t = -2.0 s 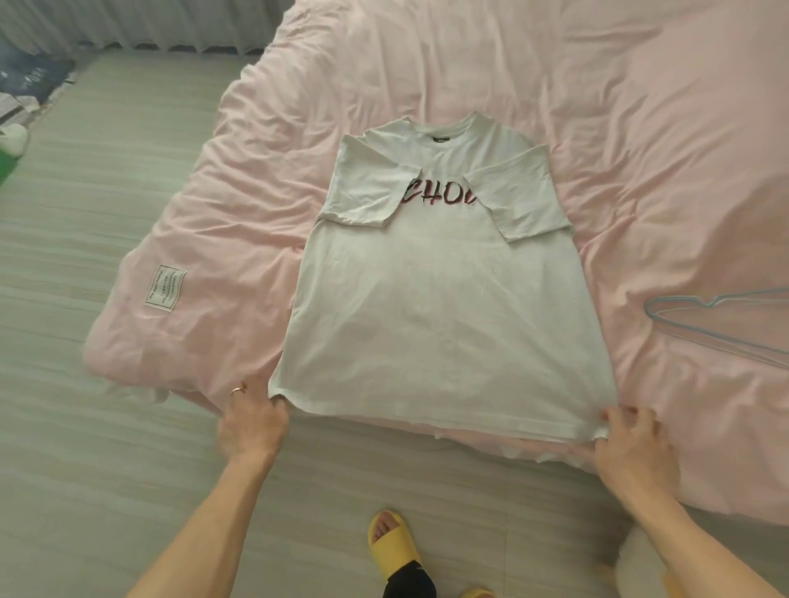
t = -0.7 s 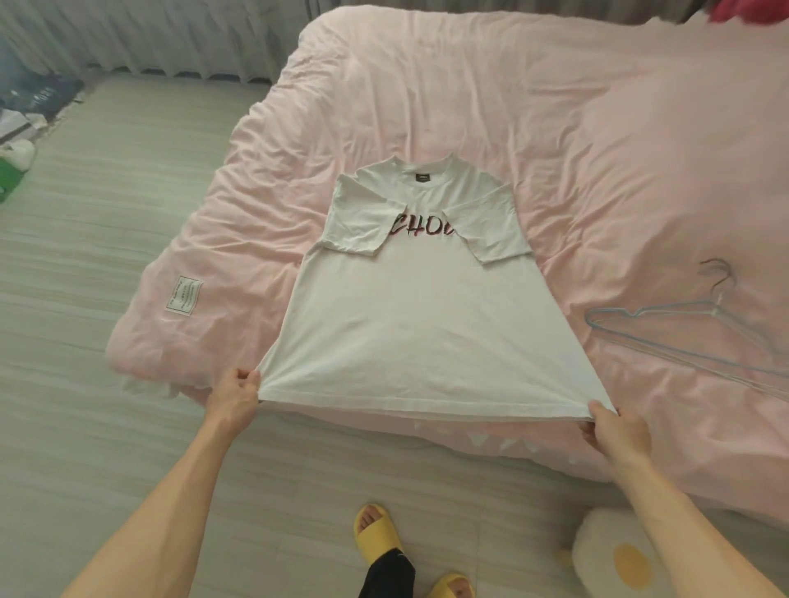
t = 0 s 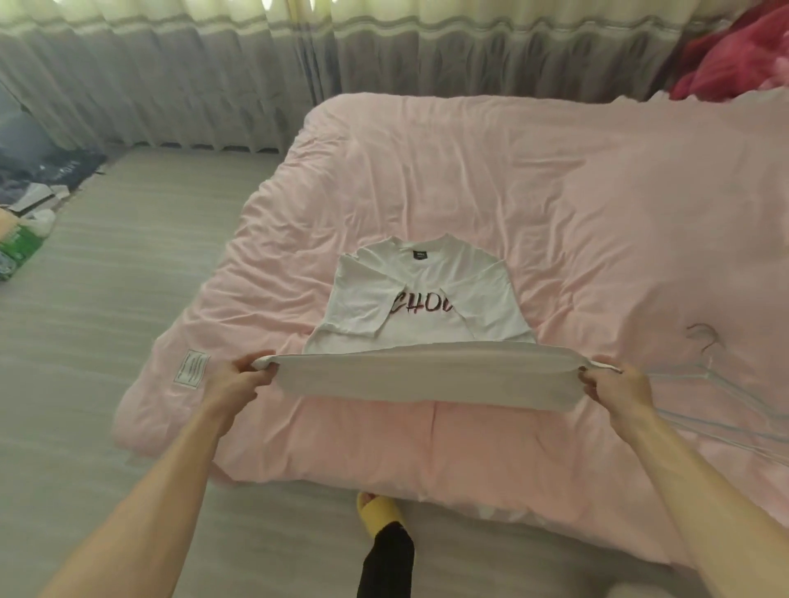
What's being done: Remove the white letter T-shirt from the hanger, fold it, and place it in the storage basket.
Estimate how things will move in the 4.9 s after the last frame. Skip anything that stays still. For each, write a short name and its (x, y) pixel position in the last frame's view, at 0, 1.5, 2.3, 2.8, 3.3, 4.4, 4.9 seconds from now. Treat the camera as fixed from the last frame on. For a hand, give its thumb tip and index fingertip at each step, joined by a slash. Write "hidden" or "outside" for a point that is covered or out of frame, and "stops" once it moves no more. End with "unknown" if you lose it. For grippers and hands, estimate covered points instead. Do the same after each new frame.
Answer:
white T-shirt with red letters: (429, 339) (420, 281) (421, 284) (419, 280) (418, 287) (416, 285) (425, 281)
left hand: (275, 374)/(276, 353) (321, 228)/(319, 240) (329, 230)/(325, 240) (406, 271)/(399, 258) (332, 296)/(321, 284) (465, 354)/(464, 320) (496, 360)/(503, 329)
right hand: (583, 382)/(585, 361) (516, 228)/(519, 240) (510, 232)/(516, 243) (429, 265)/(435, 258) (498, 294)/(514, 289) (525, 336)/(527, 333) (528, 334)/(535, 335)

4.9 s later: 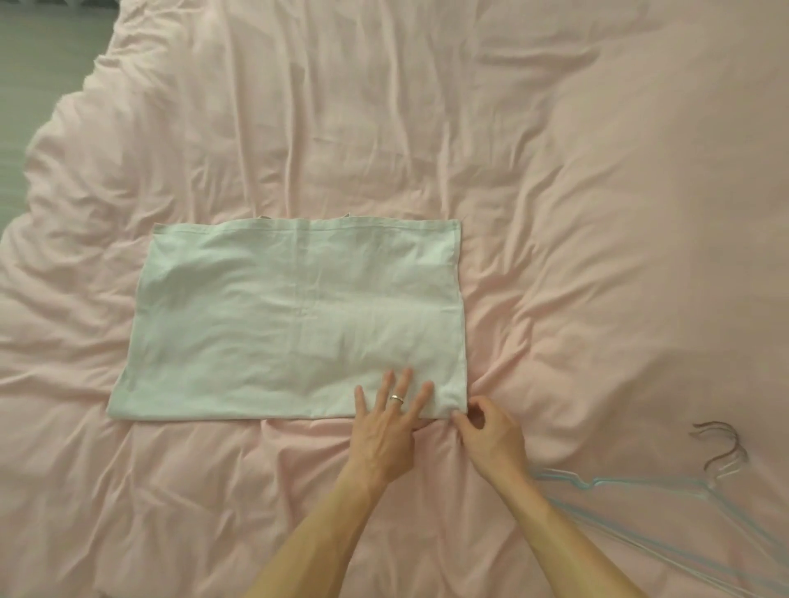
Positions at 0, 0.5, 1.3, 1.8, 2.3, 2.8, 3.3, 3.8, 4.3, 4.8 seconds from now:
white T-shirt with red letters: (298, 318) (301, 313) (287, 312) (207, 326) (167, 326) (172, 326) (218, 316) (202, 319) (186, 412) (168, 460)
left hand: (400, 449)/(420, 390) (444, 415)/(449, 403) (341, 364)/(346, 371) (176, 389)/(177, 401) (93, 407)/(101, 430) (109, 401)/(109, 389) (157, 363)/(161, 330) (142, 382)/(150, 381) (96, 507)/(88, 463) outside/(111, 529)
right hand: (451, 414)/(461, 412) (447, 284)/(446, 296) (426, 261)/(434, 252) (245, 232)/(265, 220) (159, 252)/(182, 218) (138, 255)/(158, 245) (253, 373)/(279, 339) (277, 384)/(277, 398) (289, 473)/(299, 461) (272, 533)/(273, 507)

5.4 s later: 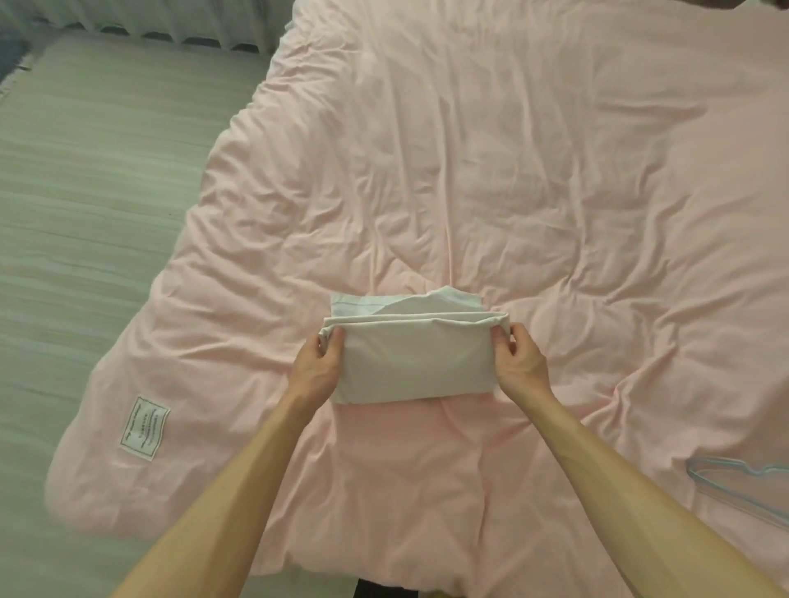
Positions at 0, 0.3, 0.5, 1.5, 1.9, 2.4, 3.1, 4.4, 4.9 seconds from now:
white T-shirt with red letters: (414, 351) (409, 328) (406, 327) (409, 330) (411, 330) (409, 332) outside outside outside
left hand: (341, 325)/(344, 342) (335, 287)/(338, 303) (337, 282)/(337, 299) (399, 336)/(389, 305) (364, 318)/(326, 328) (365, 316)/(369, 329) outside outside outside
right hand: (498, 325)/(497, 346) (489, 295)/(487, 314) (484, 295)/(482, 312) (425, 330)/(441, 299) (463, 324)/(490, 326) (462, 306)/(458, 316) (285, 498)/(298, 504) outside outside

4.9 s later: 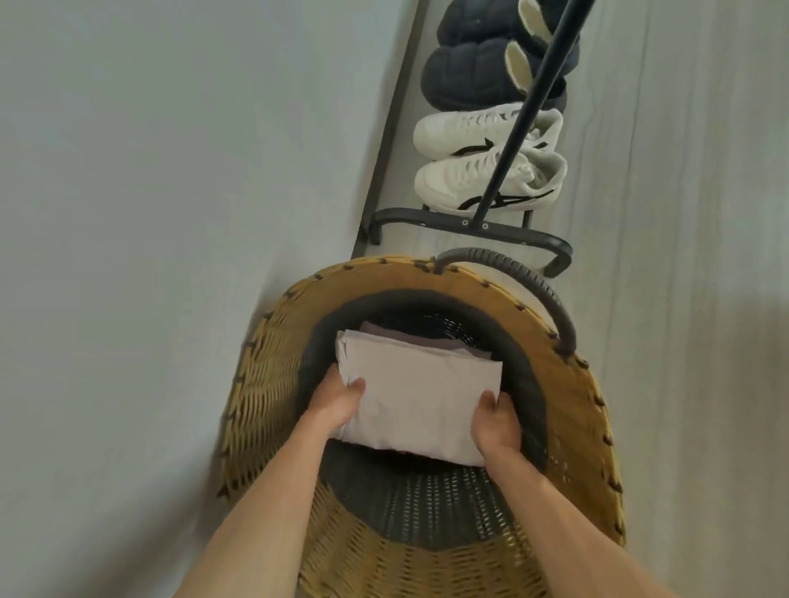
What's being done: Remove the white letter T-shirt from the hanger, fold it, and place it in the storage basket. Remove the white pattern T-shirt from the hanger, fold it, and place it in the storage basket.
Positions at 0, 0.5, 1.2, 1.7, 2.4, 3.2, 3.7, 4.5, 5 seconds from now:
white T-shirt with red letters: (417, 397) (416, 381) hidden hidden hidden hidden hidden hidden hidden

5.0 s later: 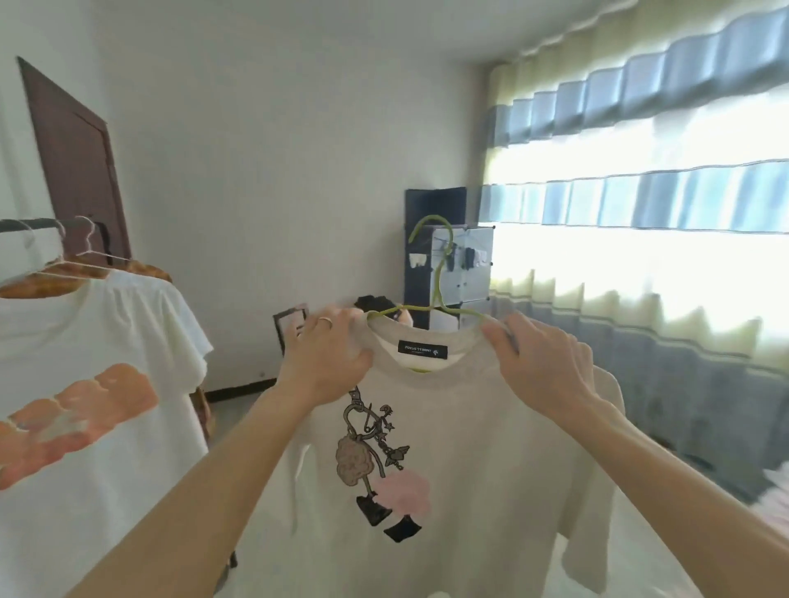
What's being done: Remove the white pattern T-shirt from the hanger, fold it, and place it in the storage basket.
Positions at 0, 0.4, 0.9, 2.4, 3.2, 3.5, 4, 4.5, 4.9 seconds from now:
white T-shirt with keychain pattern: (444, 481) outside hidden outside outside outside outside outside outside
green wire hanger: (435, 307) outside hidden outside outside hidden hidden hidden hidden
left hand: (367, 343)/(356, 308) outside/(754, 484) unknown
right hand: (489, 319)/(515, 350) outside unknown

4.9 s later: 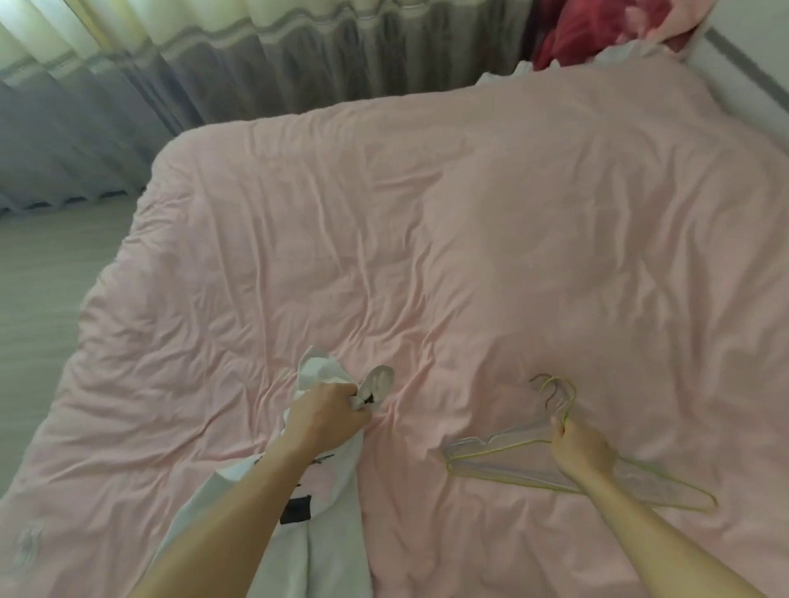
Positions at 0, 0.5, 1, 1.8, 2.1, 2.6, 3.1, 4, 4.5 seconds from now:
white T-shirt with keychain pattern: (302, 506) (313, 504) (269, 531) (12, 573) outside outside hidden (194, 353) (265, 341)
green wire hanger: (570, 459) (558, 455) (453, 511) (453, 511) (453, 511) (453, 511) (453, 511) hidden hidden
left hand: (361, 404)/(345, 414) (381, 407)/(360, 418) (302, 422)/(282, 429) outside outside unknown
right hand: (560, 416)/(563, 433) (549, 441)/(565, 439) (389, 424)/(399, 365) (22, 383)/(58, 388) outside unknown

